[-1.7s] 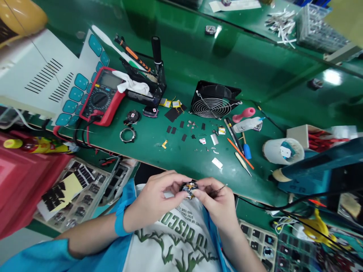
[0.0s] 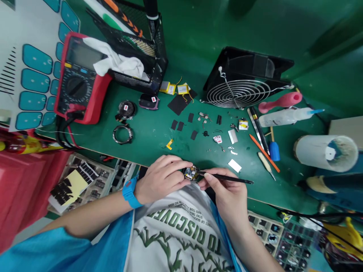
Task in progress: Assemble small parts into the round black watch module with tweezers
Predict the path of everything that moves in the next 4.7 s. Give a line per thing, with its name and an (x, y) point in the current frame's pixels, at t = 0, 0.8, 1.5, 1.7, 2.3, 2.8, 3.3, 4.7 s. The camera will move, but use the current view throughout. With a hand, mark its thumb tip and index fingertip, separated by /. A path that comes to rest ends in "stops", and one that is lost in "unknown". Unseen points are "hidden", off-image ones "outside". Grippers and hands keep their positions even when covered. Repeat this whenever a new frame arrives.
black tweezers: (226, 178) (227, 176) (228, 175) (228, 175) (227, 175) (228, 180) (224, 187) (227, 185)
left hand: (189, 182)/(178, 181) (190, 182)/(190, 174) stops
right hand: (207, 176)/(206, 172) (209, 175)/(209, 172) (210, 174)/(209, 171) (210, 174)/(209, 171) (210, 173)/(209, 171) (208, 176)/(208, 173) (207, 181)/(205, 180) (206, 179)/(204, 178)

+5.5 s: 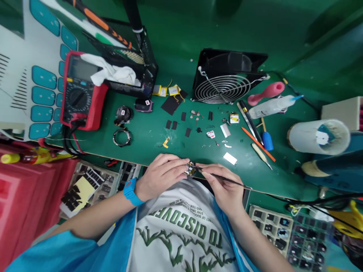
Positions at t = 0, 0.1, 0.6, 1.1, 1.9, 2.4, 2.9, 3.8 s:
round black watch module: (191, 168) (191, 169) (192, 169) (191, 169) (192, 170) (192, 170) (193, 170) (194, 176)
black tweezers: (223, 178) (223, 179) (219, 187) (217, 188) (218, 190) (217, 190) (225, 186) (247, 184)
left hand: (187, 177)/(189, 168) (187, 177)/(189, 166) (186, 177)/(190, 167) (186, 177)/(190, 166) (186, 177)/(189, 165) (186, 177)/(190, 165) (187, 177)/(190, 166) (195, 187)/(196, 174)
right hand: (204, 173)/(201, 173) (204, 173)/(201, 173) (200, 177)/(196, 175) (199, 178)/(195, 176) (201, 179)/(196, 178) (201, 180)/(195, 177) (205, 178)/(201, 177) (232, 180)/(221, 182)

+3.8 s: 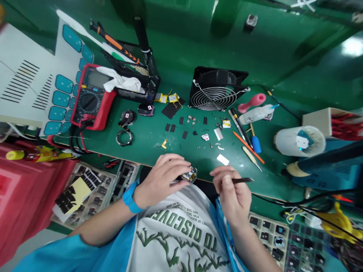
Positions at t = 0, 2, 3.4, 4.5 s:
round black watch module: (189, 175) (197, 201) (197, 199) (193, 194)
black tweezers: (235, 181) hidden (238, 214) (234, 211)
left hand: (190, 185)/(191, 172) (197, 207)/(198, 191) (195, 203)/(199, 192) (192, 198)/(197, 189)

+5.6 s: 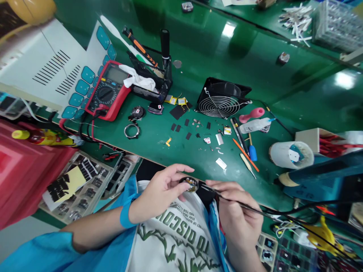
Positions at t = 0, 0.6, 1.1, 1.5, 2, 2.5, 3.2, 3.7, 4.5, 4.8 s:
round black watch module: (190, 184) (194, 195) (192, 196) (191, 196) (191, 195) (190, 195) (185, 170) (182, 168) stops
black tweezers: (233, 200) (219, 206) (212, 209) (215, 217) (216, 218) (216, 211) (214, 182) (214, 190) (212, 188) (210, 189)
left hand: (190, 187)/(193, 173) (193, 199)/(197, 191) (187, 198)/(195, 194) (186, 200)/(192, 193) (189, 197)/(191, 193) (189, 197)/(192, 194) (188, 173)/(190, 171) (183, 167)/(186, 166) stops
right hand: (231, 202)/(222, 199) (197, 200)/(199, 201) (198, 199)/(196, 195) (194, 202)/(195, 198) (192, 202)/(198, 196) (194, 202)/(198, 196) (213, 185)/(203, 182) (194, 180)/(193, 178) stops

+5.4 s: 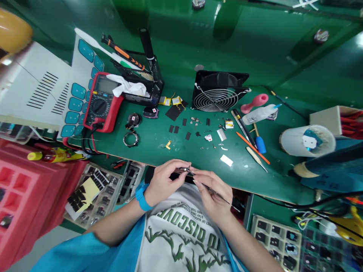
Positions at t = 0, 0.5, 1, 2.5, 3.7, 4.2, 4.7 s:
round black watch module: (183, 171) (182, 172) (182, 172) (198, 196) (181, 165) stops
black tweezers: (216, 193) (216, 192) (216, 192) (232, 193) (218, 173) (230, 173) (226, 171)
left hand: (185, 171)/(189, 168) (183, 172)/(188, 168) (183, 172)/(189, 168) (194, 206)/(195, 195) (165, 158)/(162, 161) (174, 165)/(171, 163) (183, 169)/(183, 157)
right hand: (196, 182)/(193, 181) (197, 182)/(193, 181) (196, 181)/(192, 180) (209, 197)/(211, 204) (223, 178)/(220, 171) (237, 179)/(232, 170) (234, 177)/(228, 170)

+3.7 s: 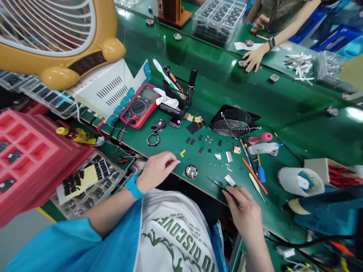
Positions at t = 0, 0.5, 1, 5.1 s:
black tweezers: (222, 188) (233, 192) (228, 189) (235, 172)
left hand: (179, 162)/(175, 164) (185, 170)/(182, 168) (192, 177)/(195, 165) unknown
right hand: (227, 193)/(223, 188) (239, 197)/(234, 190) (237, 195)/(230, 189) unknown

